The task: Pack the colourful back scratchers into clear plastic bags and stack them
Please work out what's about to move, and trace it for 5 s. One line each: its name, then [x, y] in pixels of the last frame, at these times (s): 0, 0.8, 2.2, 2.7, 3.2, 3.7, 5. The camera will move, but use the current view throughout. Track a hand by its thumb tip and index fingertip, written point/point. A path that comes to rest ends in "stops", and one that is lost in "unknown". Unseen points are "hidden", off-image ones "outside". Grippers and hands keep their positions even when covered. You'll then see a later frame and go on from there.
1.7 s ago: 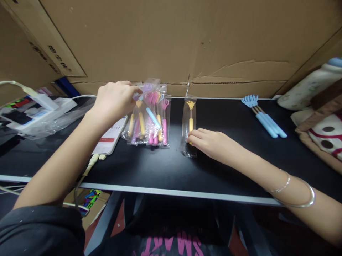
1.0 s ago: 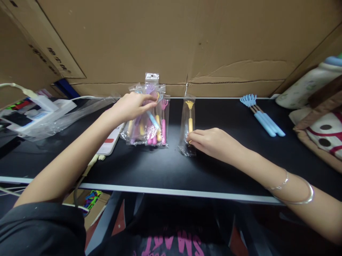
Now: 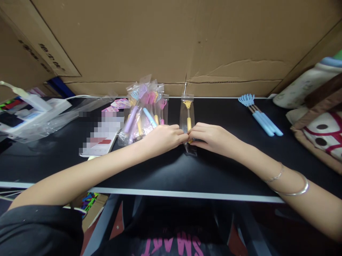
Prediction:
left hand: [180, 141]/[178, 141] [184, 144]/[180, 141] [184, 140]/[179, 138] [184, 141]/[183, 141] [181, 140]/[181, 141] [182, 139]/[180, 140] [184, 137]/[183, 134]
right hand: [190, 142]/[190, 143] [195, 143]/[193, 142] [193, 139]/[193, 141] [193, 145]/[193, 144] [195, 147]/[195, 147] [195, 146]/[198, 145] [191, 140]/[196, 140]

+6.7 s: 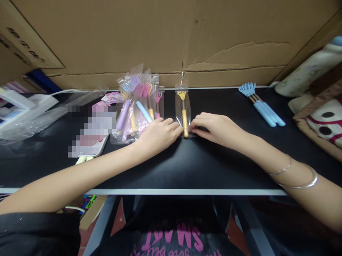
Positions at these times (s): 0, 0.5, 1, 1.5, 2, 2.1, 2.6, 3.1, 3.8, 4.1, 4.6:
left hand: [176, 132]/[174, 134] [173, 137]/[175, 134] [183, 159]/[181, 129] [183, 158]/[187, 127] [180, 161]/[185, 132] [180, 161]/[184, 133] [182, 163]/[184, 133] [180, 140]/[177, 134] [187, 150]/[188, 137] [179, 142]/[173, 141] [180, 141]/[176, 130]
right hand: [193, 129]/[191, 132] [195, 133]/[190, 135] [201, 145]/[187, 135] [202, 145]/[187, 134] [201, 146]/[185, 134] [201, 146]/[185, 134] [202, 146]/[186, 134] [190, 132]/[192, 133] [189, 130]/[186, 132] [186, 137]/[186, 138] [190, 132]/[185, 130]

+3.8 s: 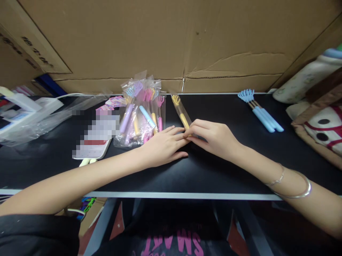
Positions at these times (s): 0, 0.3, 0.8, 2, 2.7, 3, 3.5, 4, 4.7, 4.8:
bagged yellow back scratcher: [181, 114] [180, 117] [183, 121] stops
left hand: [188, 154]/[189, 141] [180, 146]/[174, 145] [181, 145]/[177, 134] [182, 143]/[179, 143] [185, 144]/[179, 145] stops
right hand: [189, 134]/[186, 136] [187, 141]/[186, 142] [191, 137]/[186, 135] [194, 136]/[190, 135] [195, 140]/[193, 141] [194, 141]/[193, 141] [194, 141]/[193, 141] [194, 141]/[193, 141] [199, 119]/[198, 121] [199, 115]/[198, 117]

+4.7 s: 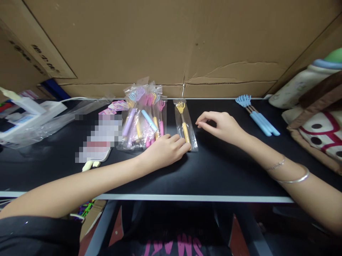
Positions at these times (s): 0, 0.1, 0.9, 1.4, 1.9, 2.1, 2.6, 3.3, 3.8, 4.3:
left hand: [185, 147]/[180, 149] [185, 147]/[181, 149] [183, 146]/[181, 149] [183, 146]/[180, 149] [185, 147]/[185, 146] [183, 148]/[191, 145] stops
right hand: [199, 123]/[197, 125] [199, 119]/[198, 121] [183, 122]/[186, 120] [188, 121]/[188, 118] [187, 122]/[187, 116] [189, 119]/[185, 119] [187, 122]/[180, 123] [197, 114]/[196, 116] [191, 118]/[191, 117] [191, 118]/[192, 117]

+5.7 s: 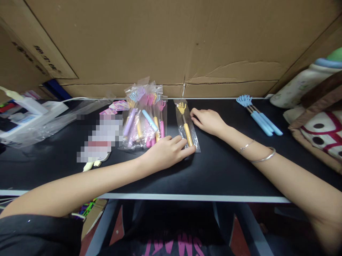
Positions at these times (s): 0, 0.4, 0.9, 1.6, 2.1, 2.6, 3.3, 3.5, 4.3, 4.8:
bagged yellow back scratcher: [186, 126] [186, 126] [186, 126] [185, 126] [188, 126] [188, 110] [144, 111] stops
blue back scratcher: [256, 117] [256, 117] [256, 117] [256, 117] [256, 117] [256, 117] [256, 117] [256, 117] [255, 118] [221, 120]
left hand: [183, 151]/[191, 147] [183, 151]/[191, 146] [183, 150]/[191, 146] [184, 150]/[192, 146] [185, 149]/[193, 146] [185, 151]/[186, 152] [185, 151]/[189, 151] [185, 152]/[188, 152] stops
right hand: [193, 117]/[192, 117] [193, 118]/[192, 117] [193, 118]/[192, 117] [177, 118]/[181, 111] [183, 119]/[182, 114] [179, 97]/[178, 91] [139, 100]/[140, 97] [155, 94]/[154, 93] [245, 111]/[250, 112] [216, 113]/[217, 111]

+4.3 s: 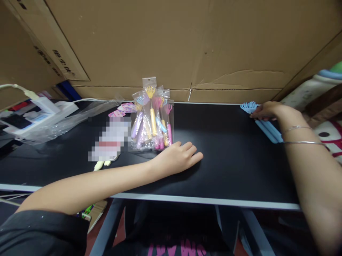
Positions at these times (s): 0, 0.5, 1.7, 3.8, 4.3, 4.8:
blue back scratcher: [260, 124] [227, 125] [201, 135] [214, 132] stops
left hand: [191, 155]/[194, 156] [191, 156]/[193, 156] [152, 108]/[156, 107] unknown
right hand: [249, 118]/[255, 118] [221, 119]/[222, 117] [192, 123]/[192, 125] [201, 123]/[201, 124] [208, 116]/[206, 117] [198, 118]/[189, 115]

